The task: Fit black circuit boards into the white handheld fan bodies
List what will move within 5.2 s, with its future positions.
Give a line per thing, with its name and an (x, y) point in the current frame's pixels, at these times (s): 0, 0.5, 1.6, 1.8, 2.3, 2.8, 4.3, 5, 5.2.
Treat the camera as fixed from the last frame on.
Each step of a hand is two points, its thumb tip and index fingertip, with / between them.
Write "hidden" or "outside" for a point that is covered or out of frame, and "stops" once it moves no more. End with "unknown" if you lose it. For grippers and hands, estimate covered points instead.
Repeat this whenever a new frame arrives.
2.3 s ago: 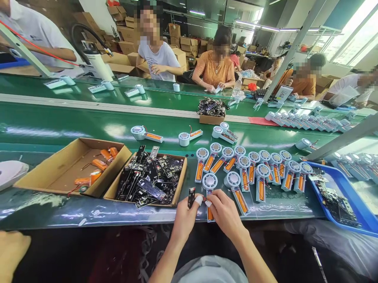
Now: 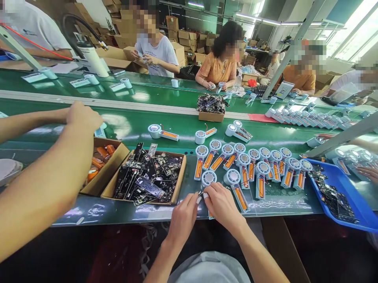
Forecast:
white handheld fan body: (209, 183) (209, 183) (210, 193) (208, 194) (207, 191) (207, 192) (207, 198) stops
black circuit board: (198, 197) (200, 198) (196, 204) (196, 204) (193, 204) (194, 206) (192, 211) (194, 205) (193, 206)
left hand: (195, 200)/(202, 194) (201, 198)/(207, 200) (195, 207)/(196, 194) (197, 209)/(200, 195) (195, 209)/(197, 196) (191, 209)/(198, 198) (191, 211)/(203, 196) (191, 210)/(199, 196) (192, 208)/(193, 196)
right hand: (209, 194)/(205, 197) (210, 193)/(202, 194) (209, 194)/(205, 192) (207, 195)/(204, 186) (208, 197)/(201, 197) (205, 197)/(204, 203) (220, 210)/(212, 206) (207, 197)/(202, 193) (209, 197)/(202, 195)

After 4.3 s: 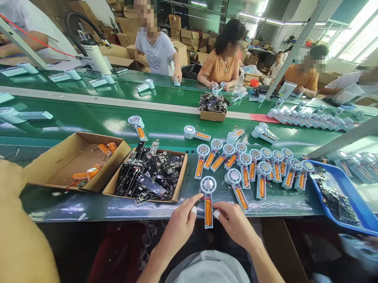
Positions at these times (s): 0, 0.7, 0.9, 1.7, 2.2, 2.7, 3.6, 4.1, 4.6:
black circuit board: (193, 209) (195, 204) (194, 205) (195, 202) (199, 204) (223, 225) (211, 214) (213, 205) (209, 202)
left hand: (192, 209)/(203, 195) (192, 208)/(200, 194) (193, 206)/(194, 194) (197, 204)/(204, 199) (199, 207)/(207, 198) (213, 204)/(214, 202) (203, 197)/(207, 202) (207, 201)/(210, 195) (203, 200)/(202, 188)
right hand: (221, 209)/(213, 205) (208, 196)/(203, 191) (210, 195)/(203, 194) (207, 197)/(200, 197) (207, 197)/(202, 199) (208, 208)/(207, 209) (203, 216)/(211, 230) (213, 205)/(215, 214) (214, 210)/(209, 193)

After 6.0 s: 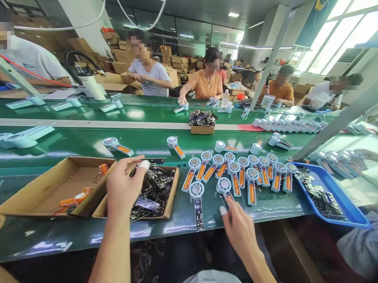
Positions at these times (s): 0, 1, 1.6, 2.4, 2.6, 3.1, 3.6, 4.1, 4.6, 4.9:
white handheld fan body: (225, 191) (220, 200) (220, 201) (220, 200) (220, 201) stops
left hand: (146, 163)/(144, 159) (218, 207)/(215, 214) (212, 212)/(213, 213) (214, 215)/(211, 228) (215, 209)/(214, 218) (213, 205)/(212, 216) (212, 216)/(214, 225) (208, 220)/(213, 225) stops
right hand: (223, 210)/(221, 199) (225, 217)/(216, 201) (220, 211)/(212, 213) (221, 213)/(214, 215) (221, 211)/(214, 214) (220, 210)/(216, 212) (223, 210)/(217, 213) (221, 211)/(215, 215) (221, 208)/(213, 209) (220, 209)/(212, 212)

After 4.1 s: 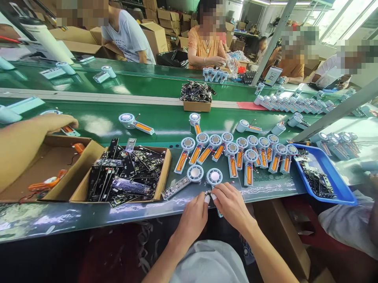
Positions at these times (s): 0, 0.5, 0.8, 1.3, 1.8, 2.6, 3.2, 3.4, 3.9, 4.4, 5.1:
black circuit board: (207, 196) (207, 195) (207, 195) (202, 192) (197, 196) (203, 193) (200, 199) (197, 199) (199, 195) (199, 199) (198, 196)
left hand: (203, 201)/(208, 205) (202, 199)/(206, 205) (202, 201)/(207, 205) (199, 197)/(205, 185) (198, 200)/(204, 190) (199, 200)/(212, 194) (202, 199)/(206, 190) (202, 197)/(206, 191) (200, 197)/(205, 189) (195, 205)/(209, 194) (198, 198)/(204, 191)
right hand: (216, 193)/(210, 197) (216, 191)/(208, 191) (216, 191)/(207, 194) (234, 189)/(232, 183) (214, 187)/(208, 187) (214, 188)/(207, 190) (212, 190)/(206, 193) (211, 189)/(205, 190) (215, 191)/(210, 185) (216, 188)/(212, 187) (214, 191)/(208, 192)

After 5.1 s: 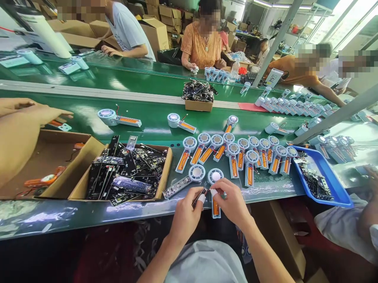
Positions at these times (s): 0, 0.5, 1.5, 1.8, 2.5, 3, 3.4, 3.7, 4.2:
black circuit board: (200, 196) (205, 196) (211, 201) (226, 212) (220, 202) (223, 205) (224, 199) (227, 203) (226, 203)
left hand: (199, 198)/(205, 191) (200, 200)/(208, 189) (204, 196)/(211, 185) (217, 197)/(217, 192) unknown
right hand: (216, 191)/(209, 192) (212, 192)/(205, 192) (214, 193)/(210, 188) (221, 193)/(217, 193) (225, 204)/(223, 207) (223, 197)/(227, 218) (221, 202)/(219, 207) (226, 209)/(225, 191) (229, 209)/(226, 188)

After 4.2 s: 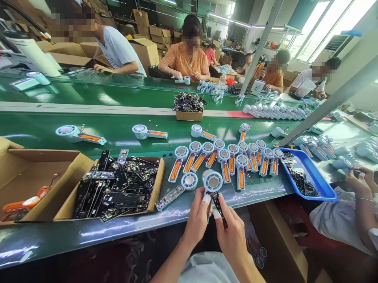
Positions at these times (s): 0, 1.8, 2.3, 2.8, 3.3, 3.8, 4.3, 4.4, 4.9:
white handheld fan body: (181, 187) (206, 175) (235, 117) (245, 121) stops
black circuit board: (170, 196) (212, 189) (231, 155) (248, 127) stops
white handheld fan body: (212, 191) (194, 186) (227, 117) (237, 121) stops
black circuit board: (217, 206) (206, 197) (225, 157) (240, 126) stops
white handheld fan body: (202, 131) (202, 131) (202, 131) (204, 123) (180, 121) (167, 123) (206, 158) (214, 177) (211, 181)
white handheld fan body: (148, 132) (148, 132) (148, 132) (148, 132) (148, 132) (130, 116) (181, 163) (195, 186) (199, 193)
left hand: (207, 196)/(211, 192) (163, 197)/(176, 199) (191, 191)/(197, 196) (190, 190)/(194, 200) (190, 187)/(194, 197) (191, 187)/(196, 194) (133, 178)/(148, 173) (138, 175)/(149, 175) (165, 173)/(170, 169)
right hand: (221, 213)/(218, 193) (203, 193)/(204, 187) (227, 130)/(229, 126) (203, 137)/(202, 134) (179, 132)/(180, 127) (171, 133)/(171, 128) (196, 173)/(201, 173) (203, 190)/(205, 187) (208, 197)/(203, 193)

